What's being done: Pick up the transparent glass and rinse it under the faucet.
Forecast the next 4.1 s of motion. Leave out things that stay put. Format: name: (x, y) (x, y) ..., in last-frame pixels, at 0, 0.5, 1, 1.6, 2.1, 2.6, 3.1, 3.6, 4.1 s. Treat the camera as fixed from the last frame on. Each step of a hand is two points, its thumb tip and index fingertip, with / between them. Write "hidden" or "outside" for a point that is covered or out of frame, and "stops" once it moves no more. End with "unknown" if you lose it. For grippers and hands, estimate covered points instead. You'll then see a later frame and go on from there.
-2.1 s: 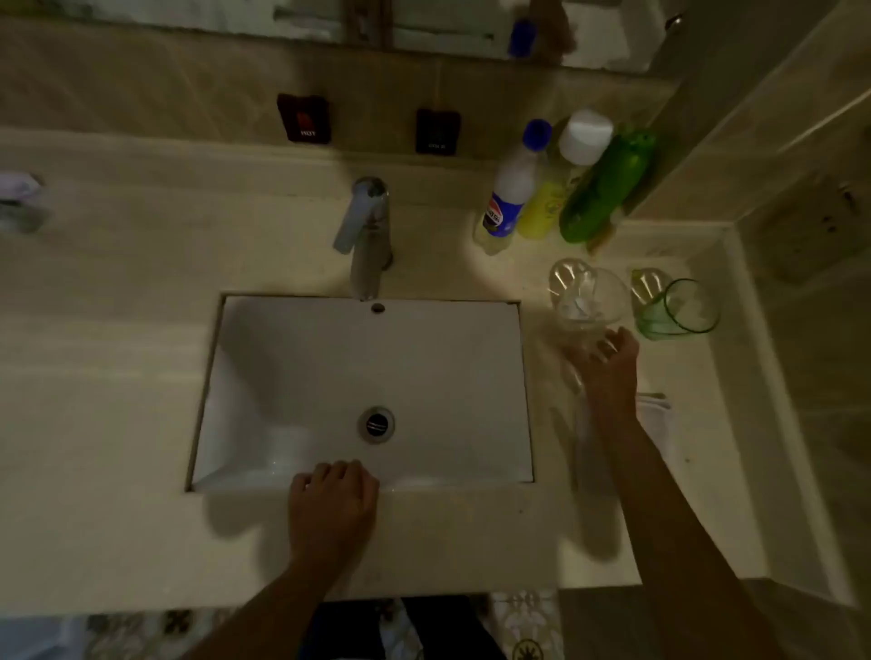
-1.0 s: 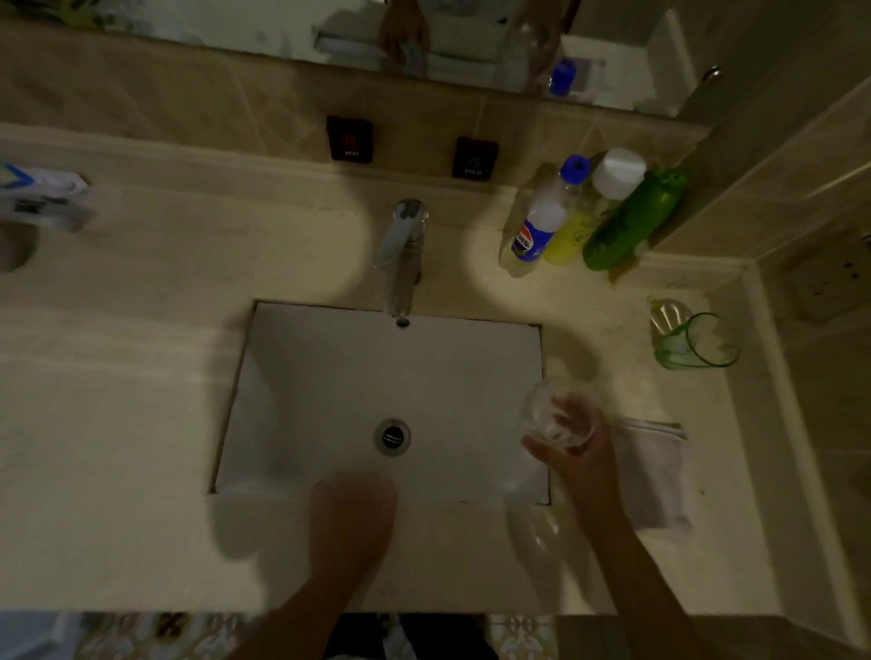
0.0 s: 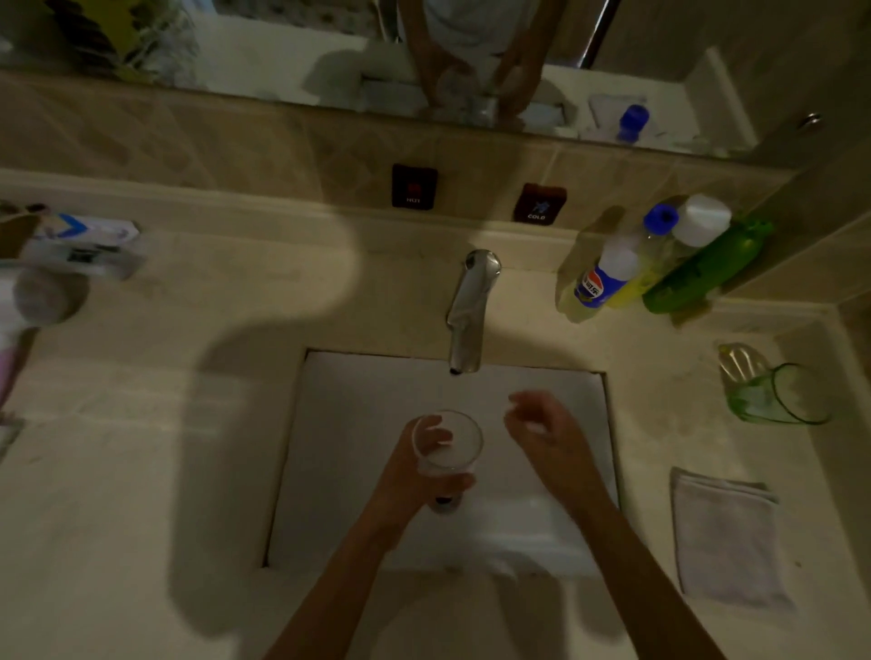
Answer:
transparent drinking glass: (446, 444) (459, 403) (462, 396) (465, 393) (462, 396) (458, 399) (449, 405) (450, 410) (446, 423)
left hand: (477, 489)/(443, 423) (485, 440)/(454, 385) (482, 435)/(455, 380) (482, 432)/(459, 378) (482, 439)/(465, 379) (476, 440)/(453, 381) (464, 446)/(448, 386) (449, 443)/(444, 383) (439, 450)/(444, 400)
right hand: (506, 421)/(508, 404) (442, 312)/(453, 291) (460, 293)/(456, 294) (452, 290)/(453, 285) (458, 279)/(463, 272) (455, 279)/(458, 271) (490, 410)/(485, 383) (442, 448)/(462, 389) (440, 458)/(455, 398)

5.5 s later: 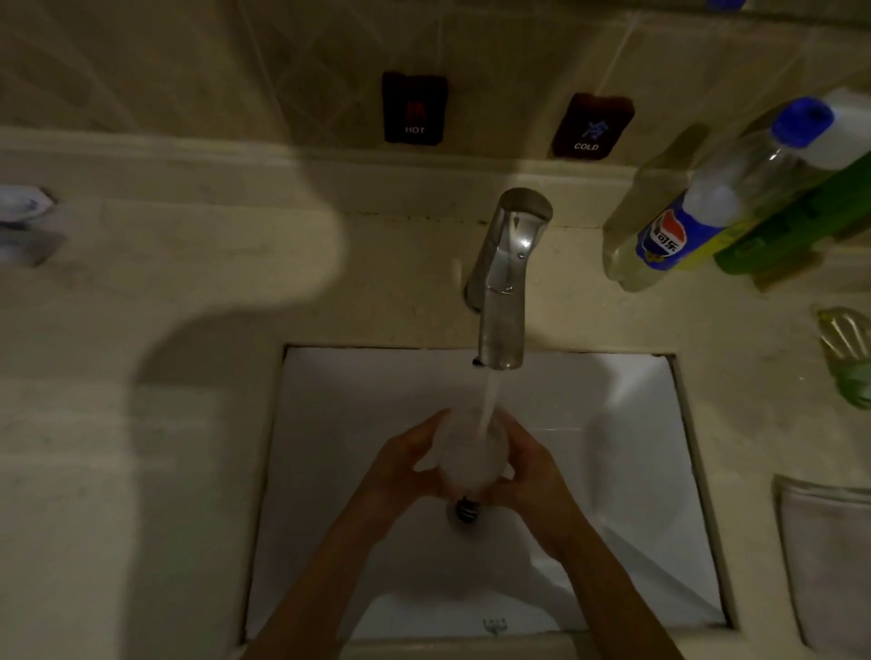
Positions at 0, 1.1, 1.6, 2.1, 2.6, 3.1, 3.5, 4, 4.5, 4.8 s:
transparent drinking glass: (471, 453) (474, 453) (495, 442) (481, 454) (468, 450) (467, 448) (473, 477) (477, 476) (472, 444) (479, 448)
left hand: (459, 476)/(465, 414) (461, 478)/(461, 418) (479, 477)/(478, 414) (480, 492)/(482, 419) (464, 481)/(463, 419) (464, 478)/(449, 415) (472, 458)/(476, 443) (450, 430)/(469, 441) (441, 399)/(473, 413) (458, 403)/(488, 421)
right hand: (467, 494)/(481, 415) (477, 500)/(480, 423) (499, 485)/(494, 418) (477, 497)/(489, 421) (459, 487)/(473, 417) (464, 488)/(472, 418) (476, 465)/(478, 428) (472, 451)/(502, 428) (484, 414)/(464, 409) (472, 432)/(489, 418)

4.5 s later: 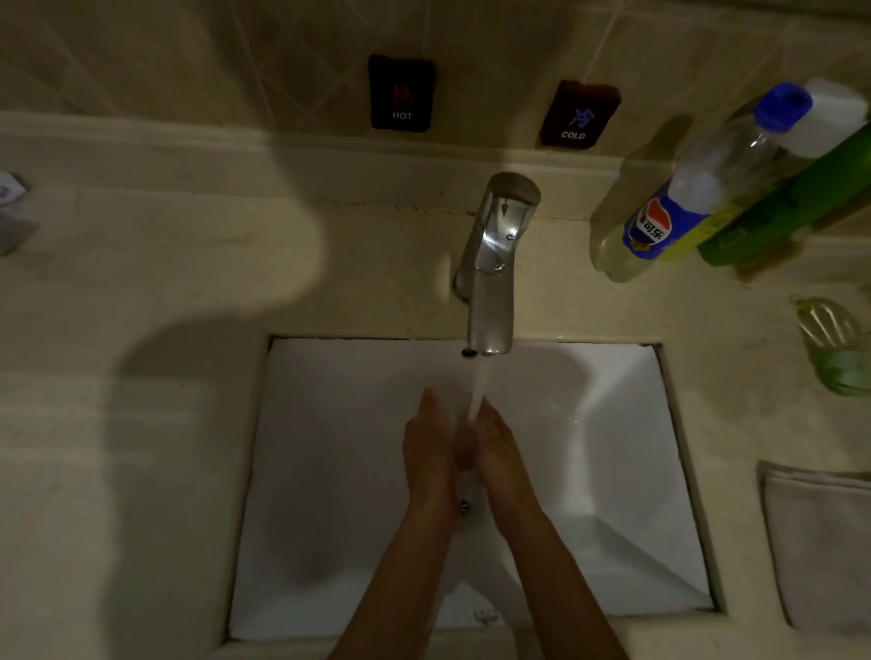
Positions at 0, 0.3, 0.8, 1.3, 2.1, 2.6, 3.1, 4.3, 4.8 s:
transparent drinking glass: (461, 435) (469, 439) (467, 454) (475, 439) (462, 442) (454, 437) (468, 436) (470, 425) (472, 420)
left hand: (430, 391)/(463, 405) (447, 394)/(477, 412) (449, 399)/(480, 418) (467, 406)/(474, 403) (459, 408)/(480, 413) (436, 403)/(476, 410) (449, 392)/(483, 404) (494, 462)/(479, 408) (496, 471)/(468, 395)
right hand: (473, 405)/(453, 401) (461, 421)/(478, 409) (491, 401)/(462, 414) (483, 407)/(498, 389) (480, 393)/(469, 391) (449, 415)/(469, 383) (487, 392)/(468, 386) (497, 429)/(484, 395) (539, 355)/(521, 320)

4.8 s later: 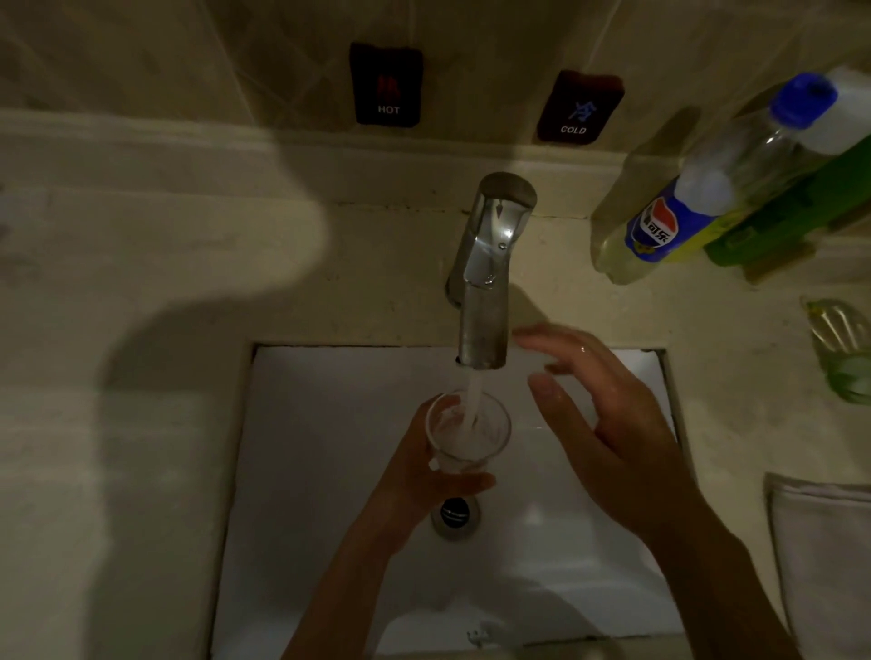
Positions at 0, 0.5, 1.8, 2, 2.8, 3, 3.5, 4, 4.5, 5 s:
transparent drinking glass: (467, 431) (466, 426) (475, 443) (471, 453) (539, 487) (573, 505) (606, 515) (595, 509) (590, 496) (595, 500)
left hand: (491, 487)/(462, 404) (494, 473)/(459, 392) (467, 484)/(467, 416) (464, 497)/(463, 419) (461, 530)/(460, 494) (482, 575)/(459, 561) (481, 610)/outside (478, 609)/(454, 656) (485, 603)/(456, 631) (487, 603)/(455, 623)
right hand: (535, 373)/(515, 333) (468, 328)/(473, 250) (476, 491)/(493, 424) (469, 502)/(488, 436) (508, 541)/(547, 449) (542, 562)/(580, 461) (586, 576)/(604, 472) (581, 571)/(597, 471) (571, 559)/(591, 456) (564, 544)/(587, 436)

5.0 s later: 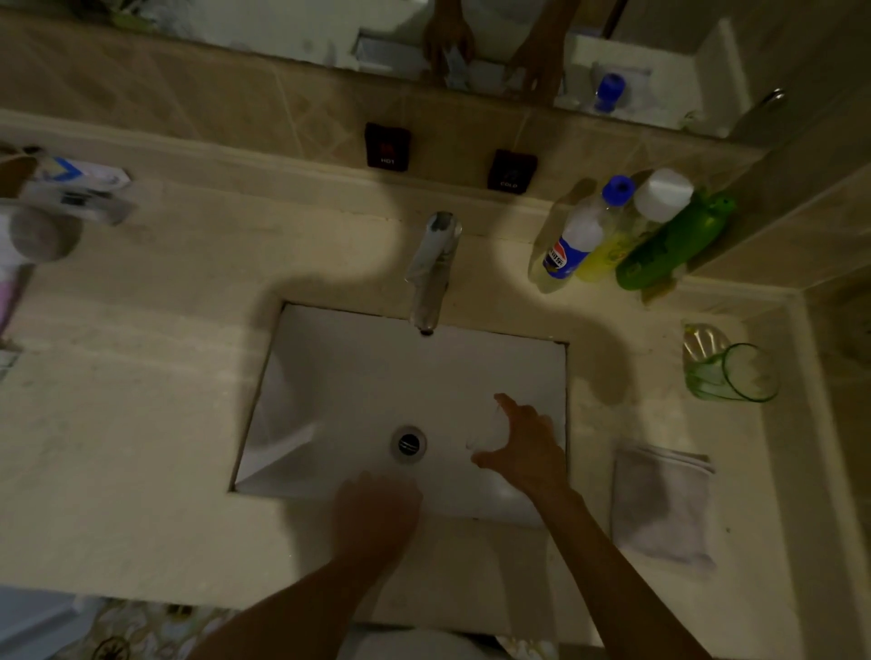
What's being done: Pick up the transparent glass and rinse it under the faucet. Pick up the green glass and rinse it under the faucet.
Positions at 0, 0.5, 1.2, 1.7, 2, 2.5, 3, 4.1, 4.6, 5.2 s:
transparent drinking glass: (494, 433) (496, 428) (501, 434) (513, 449) (578, 413) (662, 362) (660, 359) (651, 356) stops
green drinking glass: (729, 374) (729, 374) (729, 374) (729, 374) (729, 374) (729, 374) (729, 374) (777, 400) (578, 457) (424, 410)
left hand: (410, 485)/(391, 502) (405, 493)/(385, 522) (404, 492)/(387, 519) (404, 494)/(384, 523) (402, 494)/(384, 523) (406, 492)/(386, 525) (411, 481)/(395, 508) (408, 486)/(390, 517) (402, 496)/(385, 527) (422, 452)/(415, 392)
right hand: (467, 455)/(499, 393) (462, 459)/(490, 389) (469, 464)/(502, 396) (479, 475)/(511, 408) (548, 441)/(588, 392) (630, 380)/(680, 356) (628, 378)/(686, 350) (738, 402)/(815, 394) (552, 491)/(594, 441) (420, 410)/(437, 390)

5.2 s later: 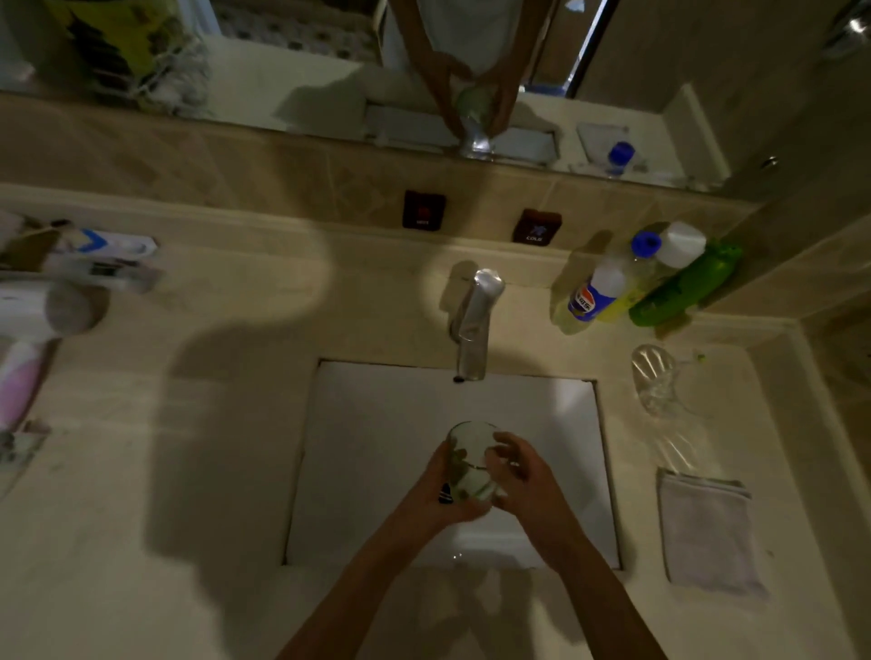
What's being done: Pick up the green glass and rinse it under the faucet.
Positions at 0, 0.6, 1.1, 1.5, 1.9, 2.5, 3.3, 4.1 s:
green drinking glass: (472, 460) (459, 406) (470, 397) (473, 394) (473, 391) (472, 390) (466, 391) (467, 407)
left hand: (489, 506)/(471, 444) (492, 435)/(452, 391) (491, 430)/(458, 378) (498, 423)/(463, 373) (496, 422)/(463, 373) (494, 418)/(462, 370) (490, 420)/(458, 372) (458, 435)/(455, 386)
right hand: (482, 463)/(490, 440) (470, 309)/(462, 277) (471, 311)/(466, 300) (481, 316)/(469, 303) (481, 316)/(469, 305) (485, 309)/(467, 303) (483, 319)/(458, 278) (458, 434)/(469, 385)

